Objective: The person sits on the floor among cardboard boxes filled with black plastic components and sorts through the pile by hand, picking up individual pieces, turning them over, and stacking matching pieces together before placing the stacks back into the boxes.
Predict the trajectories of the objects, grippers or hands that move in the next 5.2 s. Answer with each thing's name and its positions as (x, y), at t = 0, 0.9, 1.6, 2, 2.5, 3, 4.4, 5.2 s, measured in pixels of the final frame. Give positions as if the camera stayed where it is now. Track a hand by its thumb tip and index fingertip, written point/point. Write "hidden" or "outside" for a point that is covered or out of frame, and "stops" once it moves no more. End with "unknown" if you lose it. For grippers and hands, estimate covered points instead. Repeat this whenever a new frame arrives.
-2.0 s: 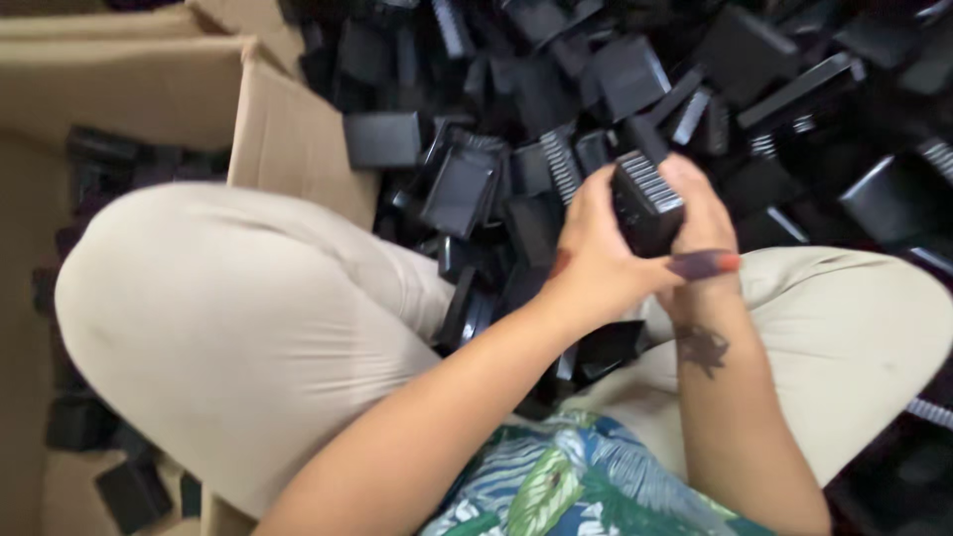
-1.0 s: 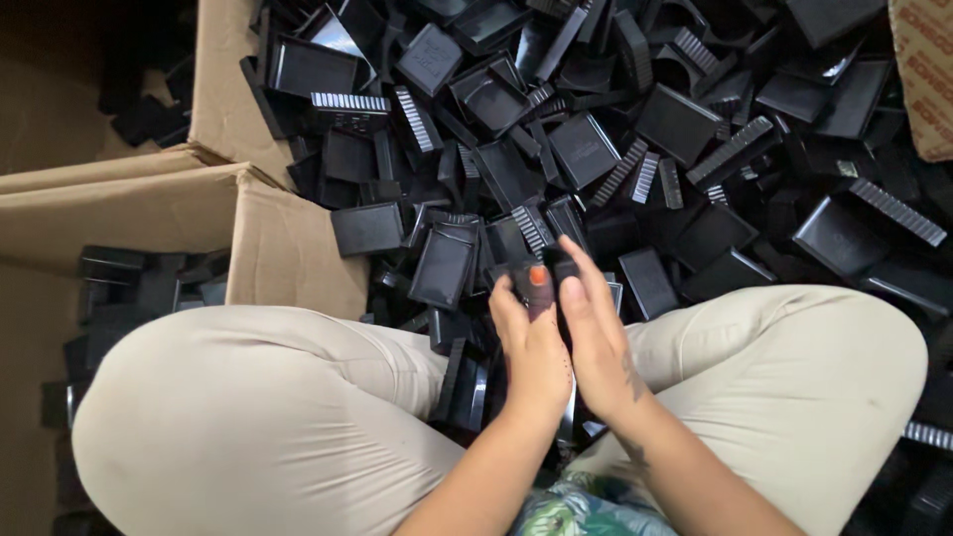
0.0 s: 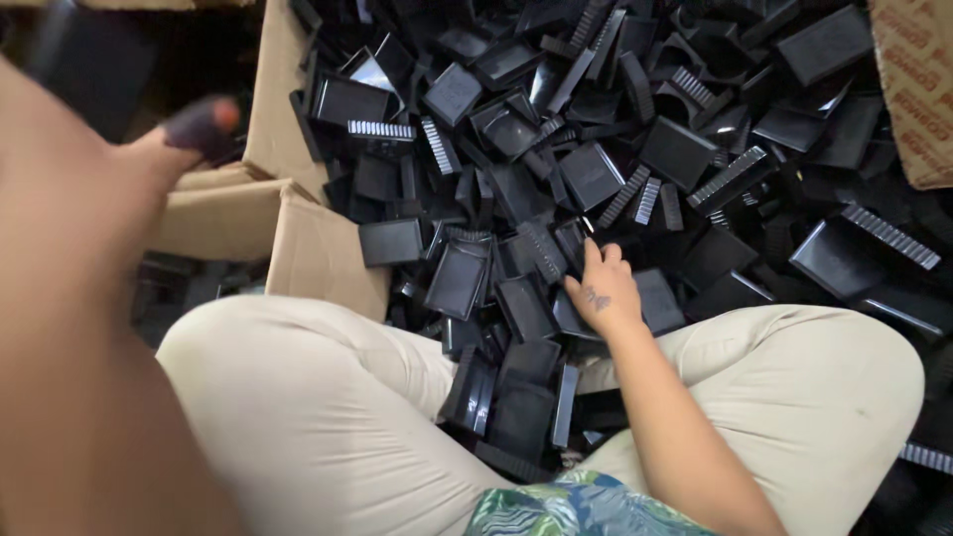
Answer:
black embossed ribbed case half: (578, 246) (569, 264) (544, 272) (527, 289) (535, 487) hidden hidden hidden
black plastic case cover: hidden hidden (498, 297) (507, 293) (524, 488) hidden hidden hidden
black plastic case cover: hidden hidden hidden hidden hidden hidden (522, 331) (533, 307)
black ribbed plastic case half: hidden hidden hidden hidden hidden hidden (575, 259) (549, 298)
left hand: (231, 122)/(47, 73) (491, 273)/(501, 239) (443, 266)/(484, 261) (495, 270)/(497, 262) outside/(484, 416) (583, 373)/(481, 278) (544, 334)/(509, 312) (560, 351)/(528, 297)
right hand: (567, 281)/(592, 240) (613, 277)/(569, 249) (554, 296)/(546, 246) (536, 329)/(530, 262) (709, 250)/(652, 218) (550, 307)/(554, 283) (579, 253)/(586, 240) (581, 348)/(543, 273)

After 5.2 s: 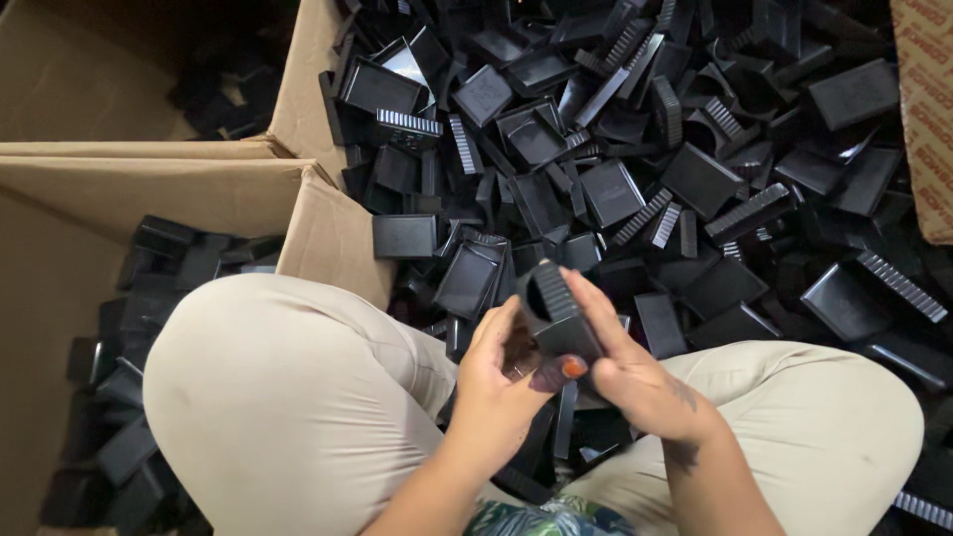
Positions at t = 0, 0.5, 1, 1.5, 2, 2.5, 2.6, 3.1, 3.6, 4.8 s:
black plastic case cover: (546, 317) (616, 421) (146, 75) hidden hidden hidden hidden hidden hidden hidden
black ribbed plastic case half: (564, 310) (629, 422) (151, 72) hidden hidden hidden hidden hidden hidden hidden
black ribbed plastic case half: hidden hidden hidden (494, 271) (508, 297) (523, 292) (529, 292) (513, 289) (527, 321) hidden
black plastic case cover: hidden hidden (536, 274) (547, 259) (563, 282) (580, 298) (599, 301) (559, 326) (540, 322) hidden
left hand: (570, 365)/(540, 305) (668, 472)/(619, 371) (331, 224)/(124, 10) (529, 331)/(477, 244) (571, 328)/(522, 267) (572, 312)/(542, 258) (573, 315)/(546, 258) (543, 281)/(530, 260) (581, 376)/(548, 282) (533, 307)/(513, 267)
right hand: (594, 366)/(561, 284) (631, 353)/(617, 381) (657, 264)/(654, 273) (569, 259)/(577, 240) (613, 291)/(619, 264) (575, 380)/(618, 262) (587, 367)/(631, 255) (563, 397)/(569, 269) (565, 419)/(554, 304) (536, 341)/(550, 302)

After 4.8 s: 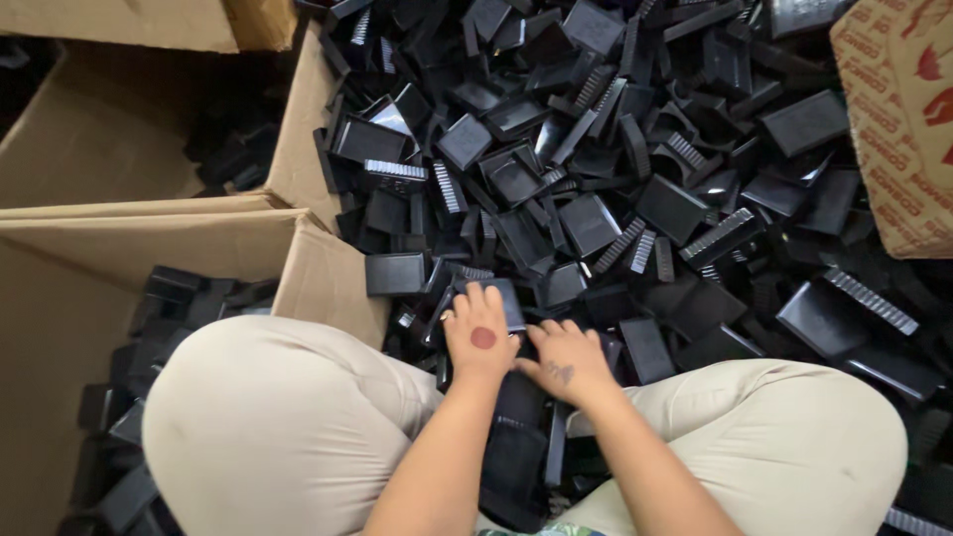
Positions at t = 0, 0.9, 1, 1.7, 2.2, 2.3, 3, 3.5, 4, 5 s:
black plastic case half: (494, 305) (550, 328) (541, 324) (613, 398) (182, 145) hidden hidden hidden hidden hidden
black plastic case half: hidden (586, 342) (586, 338) (626, 398) (192, 144) hidden hidden hidden hidden hidden
black plastic case half: hidden hidden hidden hidden hidden hidden (625, 272) (569, 309) (510, 349) (525, 495)
black plastic case half: hidden hidden hidden hidden hidden hidden hidden (485, 318) (487, 314) (515, 496)
left hand: (513, 336)/(492, 299) (568, 343)/(556, 297) (565, 340)/(545, 291) (653, 427)/(633, 388) (278, 252)/(58, 132) (269, 236)/(63, 124) (562, 399)/(526, 321) (501, 319)/(480, 286) (505, 302)/(482, 273) (499, 504)/(556, 430)
right hand: (518, 369)/(531, 331) (595, 328)/(583, 274) (596, 327)/(581, 274) (642, 371)/(629, 383) (672, 296)/(640, 303) (638, 287)/(637, 287) (612, 311)/(606, 294) (570, 330)/(635, 256) (507, 394)/(503, 331) (617, 506)/(567, 422)

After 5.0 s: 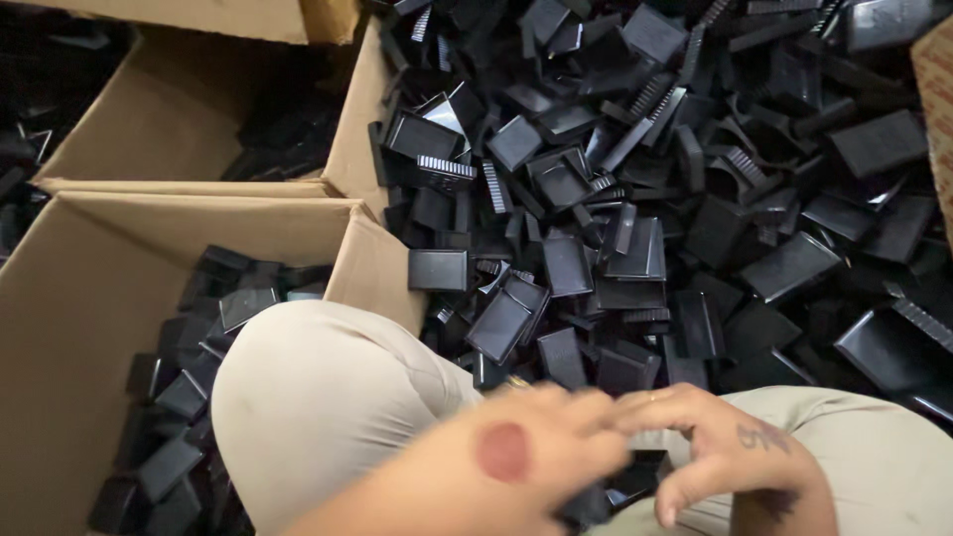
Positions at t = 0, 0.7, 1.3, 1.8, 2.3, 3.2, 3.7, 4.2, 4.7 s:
black notched plastic case cover: hidden hidden (558, 302) (515, 278) (531, 261) (623, 466) (633, 491) (583, 492) (608, 493)
black ribbed plastic case half: hidden hidden hidden (643, 306) (565, 343) (635, 466) (643, 491) (612, 499) (630, 488)
left hand: (559, 505)/(623, 437) (523, 359)/(522, 281) (578, 343)/(523, 252) (540, 261)/(494, 242) (557, 267)/(518, 216) outside/(614, 438) outside/(619, 440) (562, 510)/(605, 413) outside/(616, 459)
right hand: (666, 520)/(618, 430) (598, 255)/(669, 222) (533, 377)/(617, 298) (656, 293)/(656, 274) (566, 367)/(567, 291) (649, 420)/(630, 414) (731, 483)/(650, 445) (700, 476)/(600, 398) (657, 423)/(639, 428)

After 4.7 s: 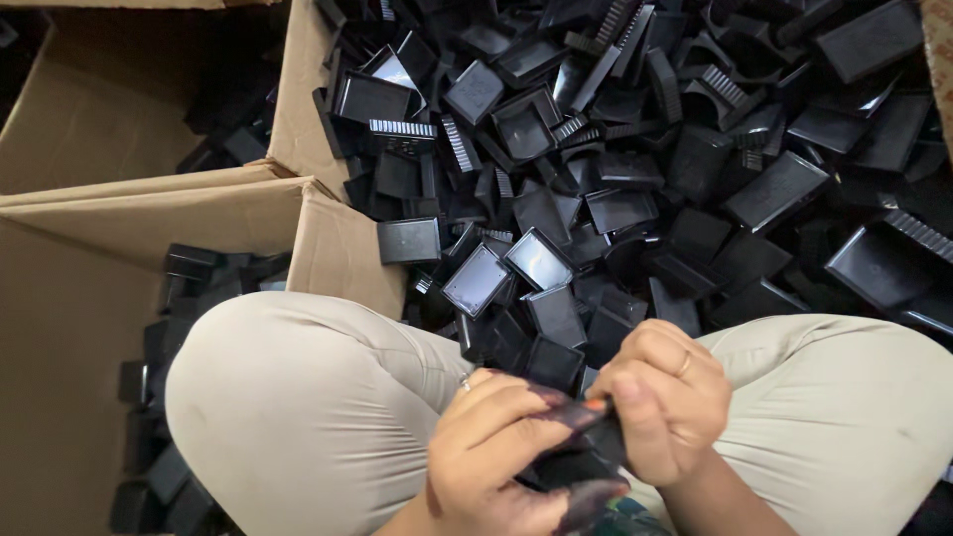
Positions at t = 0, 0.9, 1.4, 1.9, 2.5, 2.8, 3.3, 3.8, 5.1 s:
black notched plastic case cover: (573, 454) (581, 446) (563, 413) (558, 418) (493, 409) (502, 437) (505, 393) (519, 413) hidden
black ribbed plastic case half: (596, 447) (604, 448) (585, 407) (592, 412) (534, 406) (544, 433) (564, 379) (547, 404) hidden
left hand: (611, 494)/(577, 420) (615, 517)/(578, 391) (567, 457)/(527, 357) (575, 453)/(517, 380) (534, 483)/(489, 345) (548, 483)/(485, 367) (535, 457)/(461, 325) (549, 481)/(503, 354) (383, 311)/(304, 224)
right hand: (620, 378)/(606, 384) (609, 328)/(594, 379) (574, 398)/(545, 333) (595, 396)/(536, 358) (567, 494)/(531, 354) (570, 491)/(537, 362) (574, 446)/(574, 311) (575, 455)/(550, 342) (573, 287)/(589, 254)

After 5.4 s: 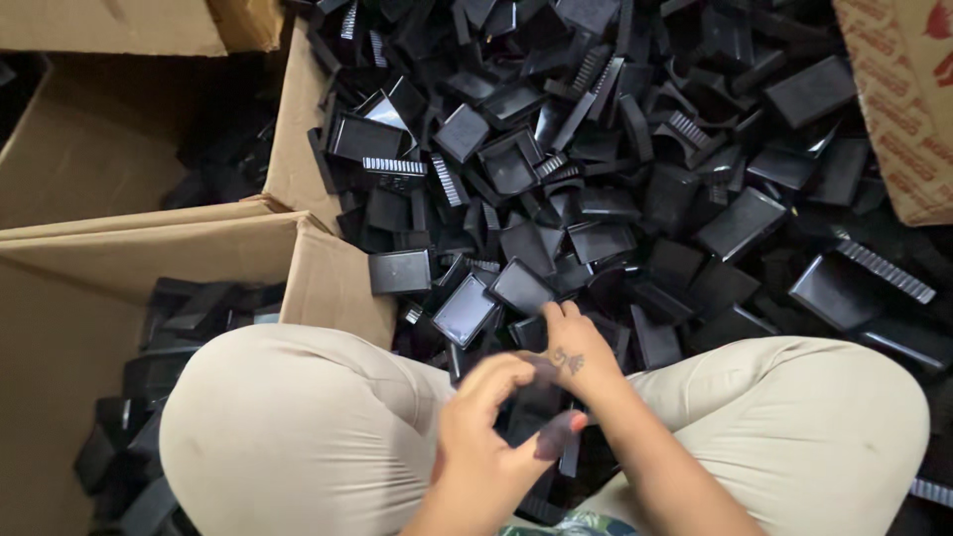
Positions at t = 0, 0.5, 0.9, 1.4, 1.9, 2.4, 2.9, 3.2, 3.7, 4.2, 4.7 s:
black ribbed plastic case half: hidden hidden (539, 372) (507, 357) (497, 353) (591, 436) (590, 453) (119, 106) hidden hidden hidden
black notched plastic case cover: hidden (559, 288) (604, 311) (546, 363) (521, 361) (604, 435) (601, 452) (129, 106) hidden hidden hidden
glossy black rectangular case half: (399, 271) (399, 271) (399, 271) (399, 271) (399, 271) (399, 271) (399, 271) (399, 271) (402, 267) (473, 189) (542, 271)
black ribbed plastic case half: hidden hidden hidden hidden hidden hidden hidden hidden hidden (603, 237) (640, 225)
left hand: (584, 421)/(546, 381) (500, 388)/(501, 351) (568, 413)/(506, 321) (519, 402)/(477, 324) (505, 400)/(472, 327) (630, 464)/(605, 411) (618, 518)/(578, 393) (292, 208)/(111, 75) (388, 298)/(410, 243) (462, 229)/(477, 199) (529, 305)/(524, 257)
right hand: (525, 362)/(542, 307) (539, 307)/(562, 248) (626, 351)/(637, 238) (543, 406)/(550, 310) (517, 411)/(540, 322) (614, 386)/(588, 406) (711, 365)/(618, 373) (635, 280)/(620, 302) (523, 476)/(474, 388) (604, 275)/(593, 218) (658, 207)/(647, 209)

